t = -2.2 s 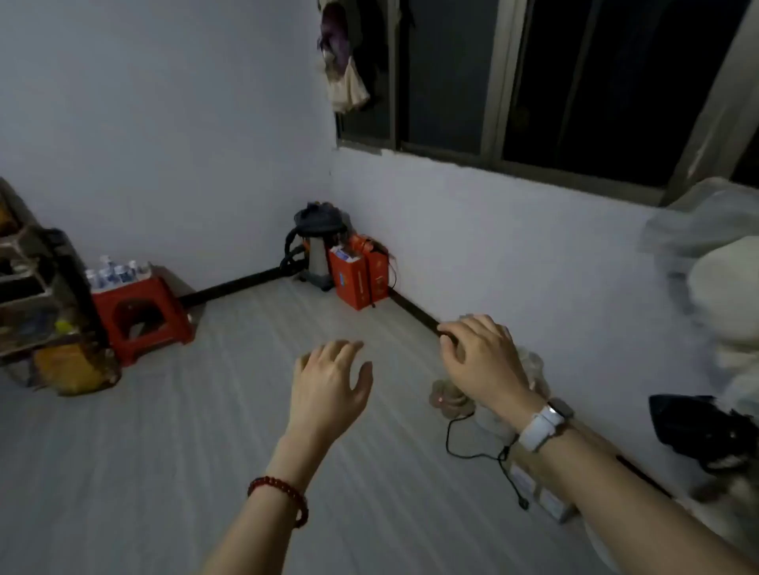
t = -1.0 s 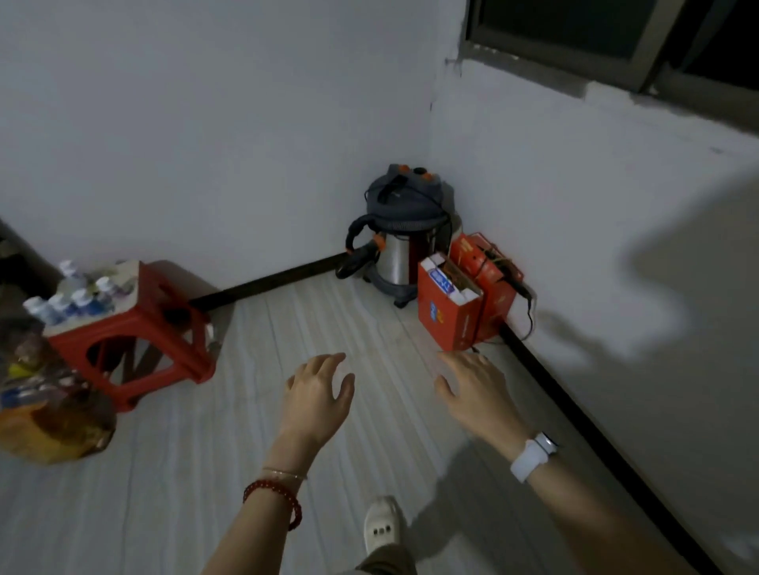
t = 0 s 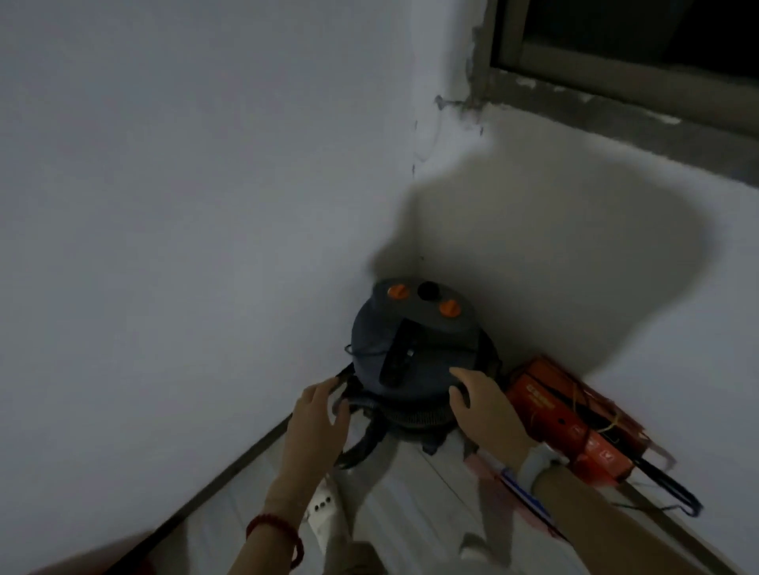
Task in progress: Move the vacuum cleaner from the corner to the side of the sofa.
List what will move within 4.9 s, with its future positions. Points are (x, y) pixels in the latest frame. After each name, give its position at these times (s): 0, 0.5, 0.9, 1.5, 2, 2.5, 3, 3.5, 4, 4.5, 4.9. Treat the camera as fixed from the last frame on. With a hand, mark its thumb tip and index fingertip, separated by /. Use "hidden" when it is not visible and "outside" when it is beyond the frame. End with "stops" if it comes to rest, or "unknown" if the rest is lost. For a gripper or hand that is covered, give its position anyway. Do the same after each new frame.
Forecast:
grey canister vacuum cleaner: (415, 350) (419, 354) (426, 351) (394, 424) (360, 490) outside outside outside outside hidden hidden
black ribbed hose with nozzle: (370, 421) (365, 412) (370, 413) (321, 503) outside outside outside outside outside outside hidden
black power cord with plug: (362, 351) (354, 275) (350, 295) (316, 348) (295, 410) (347, 519) outside outside hidden hidden hidden
left hand: (343, 400)/(336, 376) (352, 309)/(358, 296) (358, 329)/(364, 317) (346, 384)/(361, 369) (313, 465)/(332, 443) outside outside outside unknown
right hand: (449, 385)/(451, 364) (386, 329)/(412, 336) (397, 333)/(422, 332) (350, 416)/(374, 426) (316, 487)/(340, 500) outside outside outside unknown

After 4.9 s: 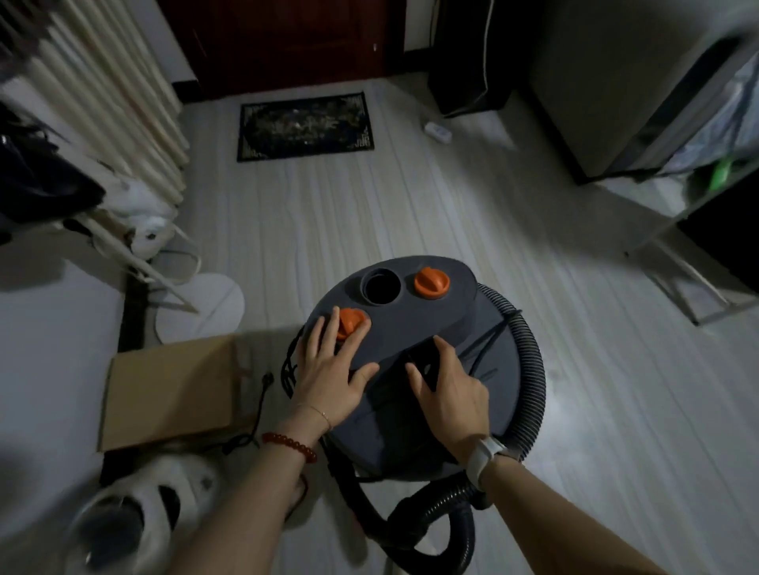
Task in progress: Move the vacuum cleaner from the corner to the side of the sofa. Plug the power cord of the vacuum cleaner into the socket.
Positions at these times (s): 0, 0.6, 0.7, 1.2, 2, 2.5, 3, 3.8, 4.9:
grey canister vacuum cleaner: (409, 362) (310, 162) (302, 146) (346, 88) (529, 55) (536, 28) (563, 6) outside outside
black ribbed hose with nozzle: (439, 498) (393, 263) (388, 244) (431, 168) (482, 158) (468, 114) (488, 85) (507, 79) (507, 79)
black power cord with plug: (291, 365) (235, 184) (232, 168) (309, 107) (475, 5) outside outside outside outside
left hand: (377, 357)/(362, 311) (292, 149)/(272, 150) (285, 128)/(266, 137) (341, 64)/(326, 89) (514, 26)/(525, 16) outside outside outside outside
right hand: (408, 359)/(433, 328) (311, 137)/(318, 121) (302, 121)/(307, 105) (351, 60)/(345, 47) (533, 20)/(552, 24) outside outside outside outside

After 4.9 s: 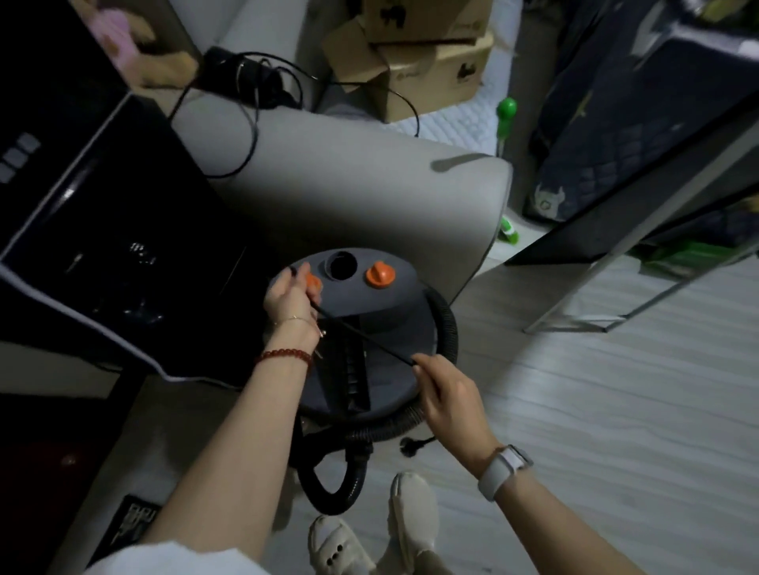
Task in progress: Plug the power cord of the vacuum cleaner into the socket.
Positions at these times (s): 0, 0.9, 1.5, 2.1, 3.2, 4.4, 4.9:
black power cord with plug: (362, 336) (443, 284) (542, 329) outside (258, 562) (260, 542) (252, 551)
white power strip: (276, 430) (276, 430) (276, 430) (276, 430) (276, 430) (270, 442) (210, 511)
left hand: (308, 273)/(302, 260) (444, 311)/(448, 273) (476, 406)/(480, 402) outside (210, 519)/(215, 511) (222, 492)/(223, 500) (209, 499)/(208, 499)
right hand: (417, 364)/(407, 356) (507, 265)/(467, 274) (587, 363)/(583, 356) (431, 547)/(422, 574) (263, 510)/(265, 491) (264, 448)/(255, 429) (222, 474)/(226, 469)

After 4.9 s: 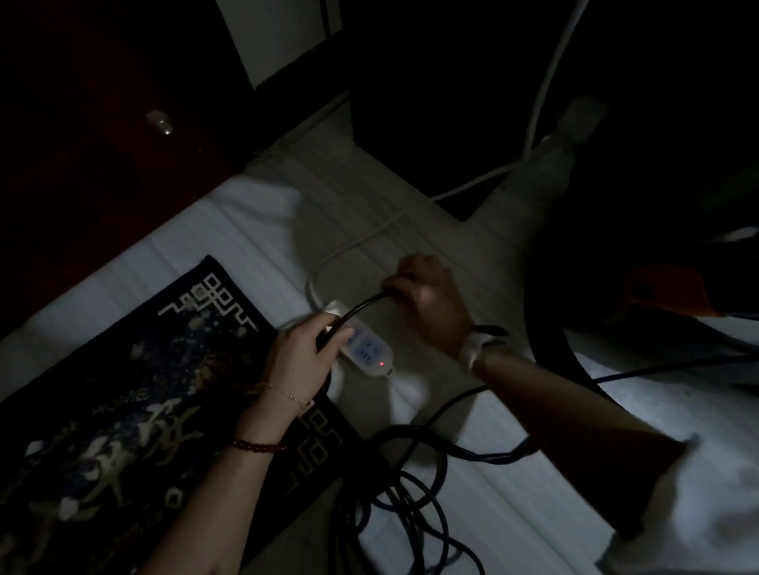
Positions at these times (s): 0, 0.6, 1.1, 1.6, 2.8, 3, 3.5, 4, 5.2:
black power cord with plug: (391, 480) (388, 488) (385, 494) (387, 491) (388, 497) (388, 498) (384, 492) (382, 481) (410, 361)
white power strip: (361, 344) (361, 344) (361, 344) (361, 344) (361, 344) (361, 344) (370, 308) (387, 283) (634, 30)
left hand: (352, 323)/(342, 326) (292, 316)/(295, 319) (278, 318)/(288, 318) (288, 318)/(299, 317) (293, 322)/(303, 319) (293, 322)/(303, 319) (298, 327)/(306, 327) (322, 279)/(327, 282) (322, 265)/(325, 253)
right hand: (389, 295)/(389, 296) (373, 323)/(369, 320) (366, 329)/(354, 323) (382, 326)/(371, 320) (387, 329)/(374, 324) (388, 327)/(375, 322) (402, 328)/(395, 325) (413, 294)/(409, 295) (419, 337)/(406, 305)

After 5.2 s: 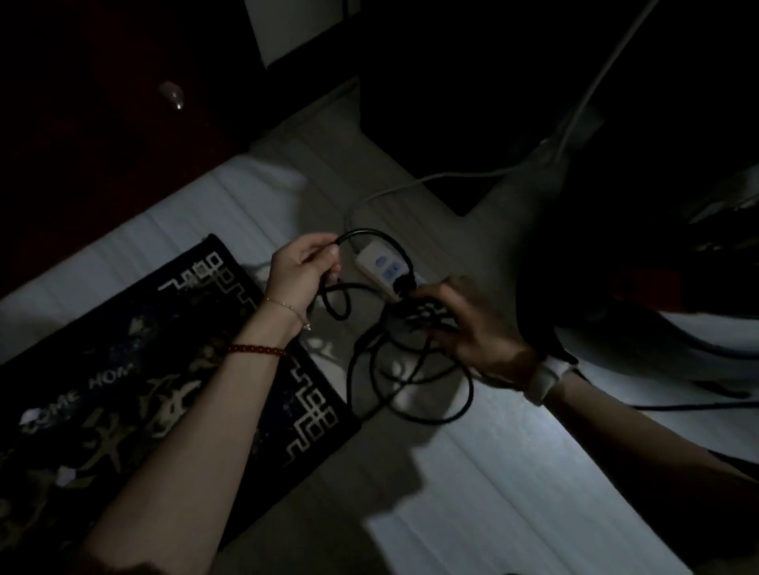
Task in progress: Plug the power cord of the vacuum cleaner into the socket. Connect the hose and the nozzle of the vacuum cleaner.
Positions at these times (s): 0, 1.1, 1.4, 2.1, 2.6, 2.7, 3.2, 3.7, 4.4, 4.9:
black ribbed hose with nozzle: (540, 320) (540, 320) (540, 320) (706, 445) outside outside outside outside outside outside
black power cord with plug: (409, 344) (441, 246) stops
left hand: (332, 248)/(335, 237) (653, 103)/(477, 153) unknown
right hand: (421, 322)/(410, 291) outside/(714, 193) unknown

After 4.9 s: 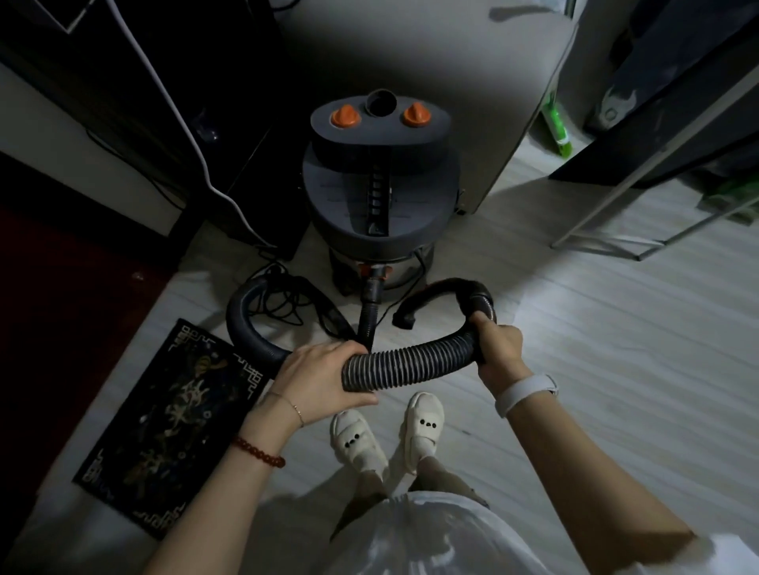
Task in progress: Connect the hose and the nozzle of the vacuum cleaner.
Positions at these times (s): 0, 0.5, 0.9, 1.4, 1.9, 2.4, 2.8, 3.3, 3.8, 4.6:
black ribbed hose with nozzle: (413, 364) (437, 364) (447, 370) (380, 349) (344, 316) (332, 275) (350, 238) (350, 234) (342, 236) (336, 237)
left hand: (384, 394)/(372, 349) (416, 398)/(408, 367) (394, 350)/(396, 338) (352, 245)/(357, 249) (340, 325)/(321, 306) (306, 200)/(309, 203) (344, 149)/(346, 156) (353, 142)/(357, 140) (351, 148)/(353, 148) (336, 142)/(337, 152)
right hand: (468, 318)/(471, 324) (501, 275)/(496, 288) (486, 289)/(504, 259) (412, 334)/(402, 302) (307, 188)/(314, 202) (341, 143)/(340, 141) (419, 103)/(430, 116) (406, 105)/(418, 114) (417, 116)/(406, 109) (361, 102)/(348, 87)

